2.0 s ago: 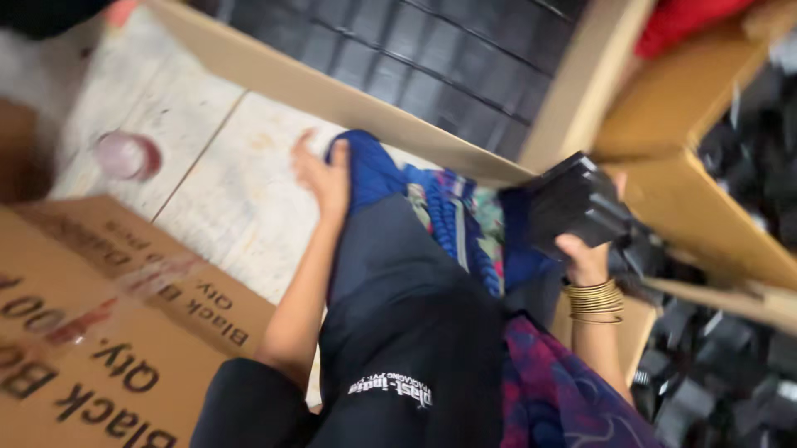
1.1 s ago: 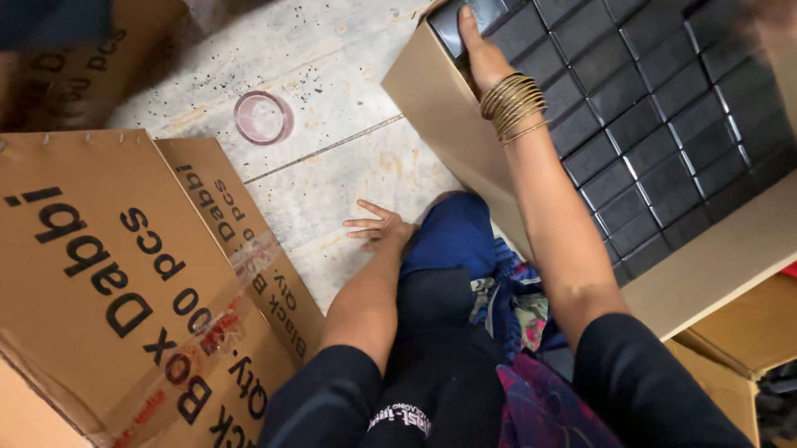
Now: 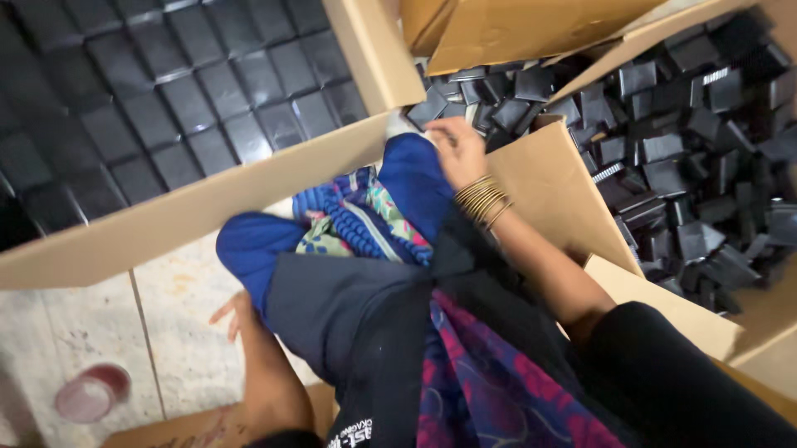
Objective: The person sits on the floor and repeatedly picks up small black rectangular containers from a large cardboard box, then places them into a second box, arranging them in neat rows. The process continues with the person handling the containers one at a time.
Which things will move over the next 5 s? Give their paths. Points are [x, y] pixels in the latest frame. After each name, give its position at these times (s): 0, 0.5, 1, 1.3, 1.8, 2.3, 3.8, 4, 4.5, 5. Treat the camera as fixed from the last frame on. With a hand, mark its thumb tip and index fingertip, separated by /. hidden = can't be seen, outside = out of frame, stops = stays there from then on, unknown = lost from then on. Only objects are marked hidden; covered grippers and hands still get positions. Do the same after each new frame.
stack of black rectangular containers: hidden hidden [472, 126] [441, 145] [407, 252] [379, 232] [385, 224] [381, 229] [389, 225] [425, 218]
black rectangular container: hidden hidden hidden hidden hidden [472, 174] [472, 174] [462, 168] [445, 166] [446, 219]
left hand: [232, 302]/[207, 327] [393, 162]/[392, 153] [439, 123]/[430, 83] [439, 140]/[451, 133] [406, 265]/[412, 223] [360, 224]/[380, 207] [335, 198]/[376, 172] [348, 198]/[384, 176] [358, 203]/[384, 179] [375, 195]/[393, 170]
right hand: [433, 128]/[426, 120] [426, 136]/[466, 91] [467, 115]/[482, 119] [465, 144]/[455, 139] [454, 145]/[464, 117] [434, 189]/[424, 175] [420, 189]/[413, 173] [462, 174]/[460, 152] [436, 197]/[445, 149] [456, 248]/[416, 171]

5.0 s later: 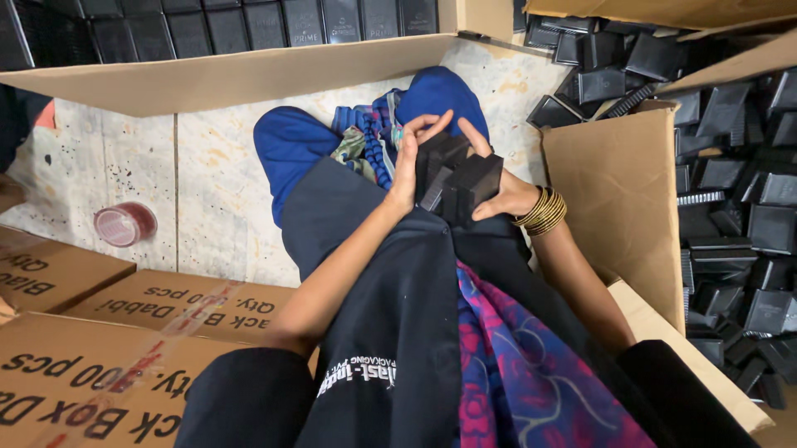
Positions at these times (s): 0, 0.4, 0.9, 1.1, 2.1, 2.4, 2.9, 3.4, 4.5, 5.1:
stack of black rectangular containers: [455, 178] [452, 183] [469, 157] [474, 158] outside [65, 16] [44, 21] hidden hidden hidden
left hand: [409, 135]/[441, 115] [370, 152]/[409, 130] [404, 112]/[449, 102] [416, 118]/[457, 95] [284, 177]/[223, 212] [276, 183]/[224, 212] [267, 199]/[231, 219] [227, 199]/[188, 192] [535, 52]/outside [524, 12]/outside
right hand: [473, 220]/[464, 123] [468, 226]/[461, 125] [463, 213]/[504, 108] [455, 217]/[514, 109] outside outside/[40, 42] outside/[34, 37] [276, 73]/[268, 61] [595, 38]/[645, 40] [494, 56]/[554, 1]

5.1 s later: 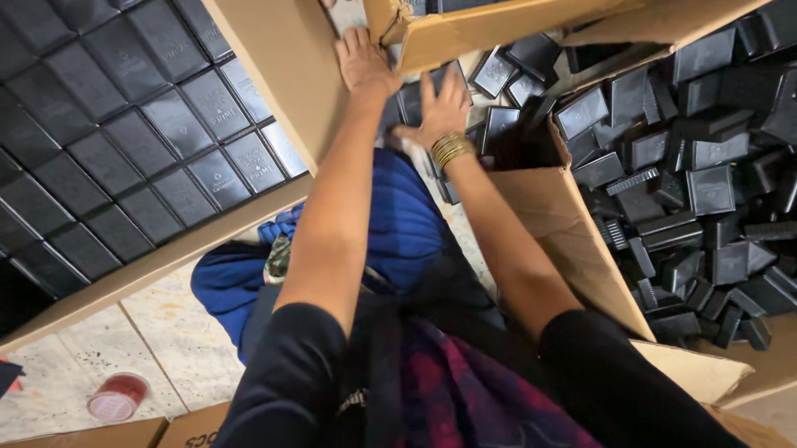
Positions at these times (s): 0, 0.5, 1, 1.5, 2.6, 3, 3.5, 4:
stack of black rectangular containers: hidden hidden [327, 280] [332, 224] [368, 270] [366, 238] [423, 235] [414, 218]
black rectangular container: hidden hidden hidden [447, 136] [382, 300] [374, 271] hidden hidden
black rectangular container: hidden hidden hidden hidden [475, 198] [455, 178] [442, 291] hidden
left hand: [401, 70]/[366, 15] [391, 77]/[391, 63] [323, 306]/[308, 276] [312, 231]/[328, 205] [344, 330]/[370, 253] [338, 307]/[346, 232] [388, 242]/[397, 203] [360, 229]/[377, 183]
right hand: [388, 126]/[425, 51] [401, 147]/[424, 110] [342, 131]/[349, 54] [428, 151]/[451, 125] [436, 203]/[451, 178] [443, 182]/[473, 157] [436, 304]/[415, 227] [413, 305]/[439, 214]

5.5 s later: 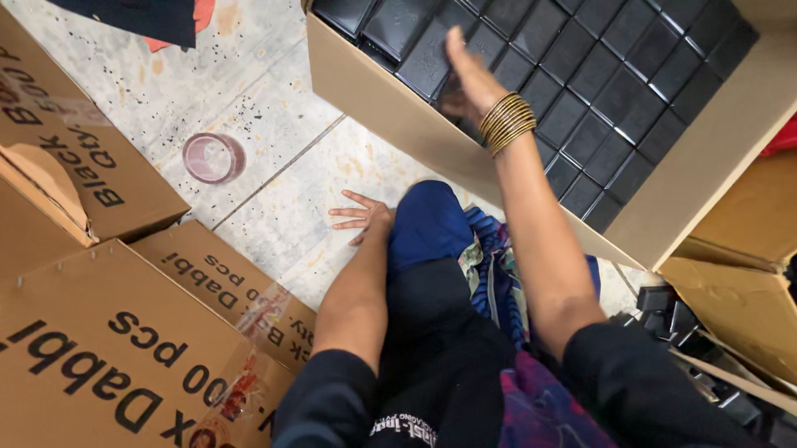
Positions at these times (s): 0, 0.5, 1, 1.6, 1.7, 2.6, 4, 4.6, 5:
stack of black rectangular containers: [438, 56] [419, 62] stops
stack of black rectangular containers: hidden hidden hidden [533, 338] [533, 338] [555, 287] [509, 314] [501, 316] [510, 316]
black rectangular container: hidden hidden hidden hidden hidden hidden hidden [577, 290] [564, 278]
left hand: [344, 252]/[332, 246] [342, 247]/[333, 243] [341, 197]/[321, 176] [369, 182]/[352, 157] [379, 187]/[356, 155] [549, 323]/[568, 297] [531, 304]/[545, 290] [511, 314]/[519, 286] [520, 307]/[533, 293]

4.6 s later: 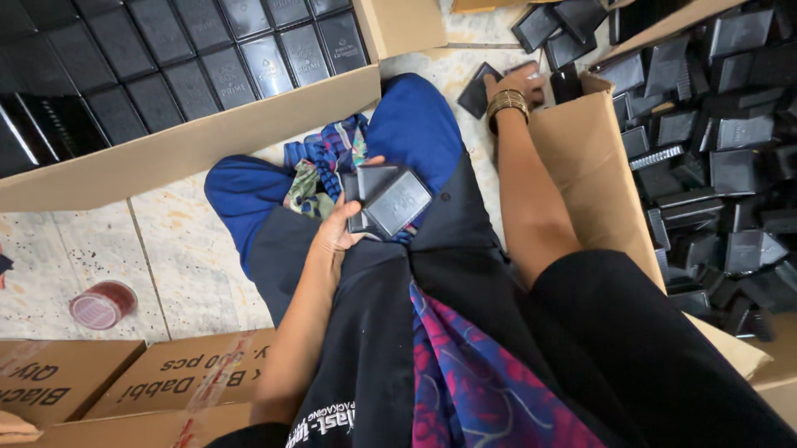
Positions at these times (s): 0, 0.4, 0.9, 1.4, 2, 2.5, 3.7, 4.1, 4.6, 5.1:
stack of black rectangular containers: [389, 202] [394, 196] [395, 190] [402, 184] [429, 177] [432, 164] [60, 100] [57, 85] hidden hidden
black rectangular container: [479, 91] [464, 92] [462, 85] [460, 135] hidden hidden hidden hidden hidden hidden
black rectangular container: hidden [507, 72] [475, 86] [464, 135] hidden hidden hidden hidden hidden hidden
left hand: [358, 205]/[379, 162] [357, 192]/[390, 156] [382, 194]/[394, 156] [399, 193]/[404, 156] [373, 143]/[415, 112] [374, 129]/[412, 97] [244, 280]/[225, 274] [250, 275]/[251, 272] [196, 244]/[168, 250] [203, 238]/[174, 243]
right hand: [486, 75]/[547, 57] [493, 89]/[542, 44] [439, 104]/[498, 45] [455, 178]/[477, 104] [449, 202]/[439, 130] [429, 232]/[463, 118] [19, 110]/[67, 114] outside/[69, 43] [92, 22]/outside [560, 42]/[573, 36]

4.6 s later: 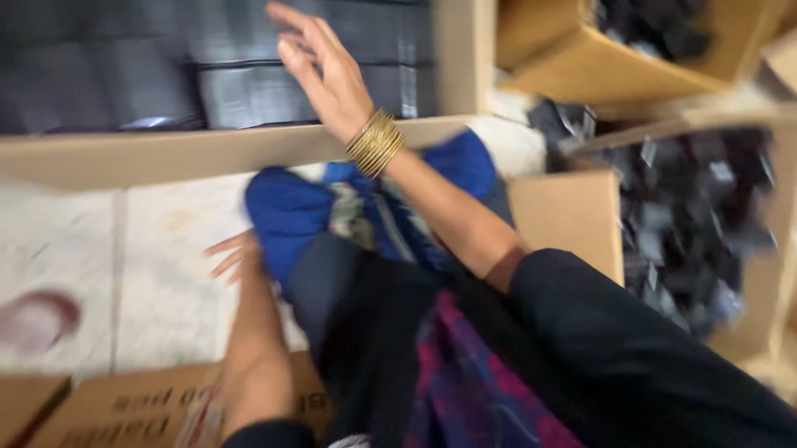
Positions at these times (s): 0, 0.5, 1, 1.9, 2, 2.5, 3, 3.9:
black rectangular container: hidden hidden hidden hidden hidden hidden [549, 153] [545, 105]
left hand: [206, 256]/[168, 259] [210, 250]/[172, 251] [209, 247]/[176, 257] [198, 238]/[167, 265] [215, 220]/[178, 230] [222, 215]/[226, 205] [233, 222]/[230, 217] [384, 200]/[374, 180]
right hand: [278, 33]/outside [550, 136]/[558, 134] [577, 134]/[596, 129] [486, 144]/[492, 154] [478, 145]/[488, 152] [469, 234]/[500, 236] [500, 169]/[531, 177] [540, 111]/[562, 92]

